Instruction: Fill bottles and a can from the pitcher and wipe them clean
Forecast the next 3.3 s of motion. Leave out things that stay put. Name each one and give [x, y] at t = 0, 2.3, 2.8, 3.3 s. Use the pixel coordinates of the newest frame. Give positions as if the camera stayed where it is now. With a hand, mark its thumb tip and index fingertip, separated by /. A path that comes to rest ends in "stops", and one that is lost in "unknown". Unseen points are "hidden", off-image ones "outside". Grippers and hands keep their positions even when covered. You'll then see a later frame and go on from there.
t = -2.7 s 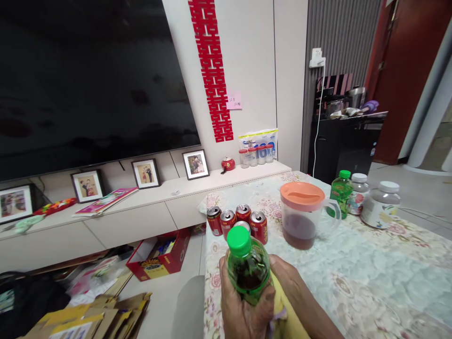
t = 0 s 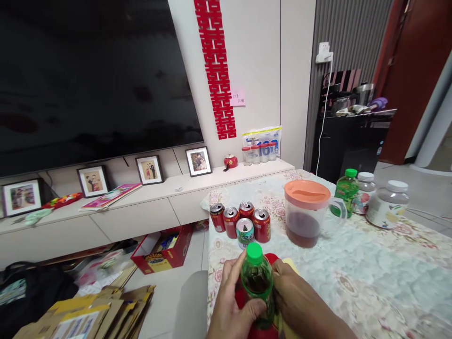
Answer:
green bottle with green cap: [258, 285] [244, 265] [242, 257] [309, 264]
yellow cloth: [288, 301] [289, 304] [293, 314] [293, 314]
left hand: [260, 298]/[246, 252] [254, 275]/[231, 244] [252, 265]/[227, 241] [310, 294]/[265, 239]
right hand: [269, 287]/[263, 297] [274, 304]/[257, 287] [275, 277]/[267, 250] [301, 288]/[296, 243]

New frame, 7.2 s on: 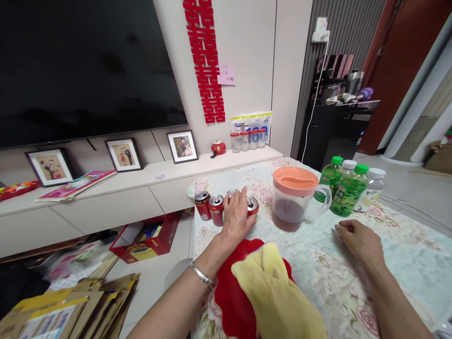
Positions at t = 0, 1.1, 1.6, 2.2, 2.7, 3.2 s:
yellow cloth: [275, 295] [354, 263] [343, 279] [352, 274] stops
red drink can: [251, 210] [240, 267] [251, 273] [246, 268] stops
red scalloped plate: [247, 287] [247, 287] [247, 287] [264, 300] [256, 296] [256, 296]
left hand: [250, 213]/[247, 188] [246, 264]/[229, 231] [259, 275]/[243, 242] [255, 269]/[237, 241] [258, 271]/[238, 245] [253, 279]/[236, 245]
right hand: [337, 225]/[338, 227] [381, 247]/[357, 231] [315, 255]/[306, 248] [295, 273]/[277, 265] [326, 214]/[329, 217] [321, 202]/[318, 200]

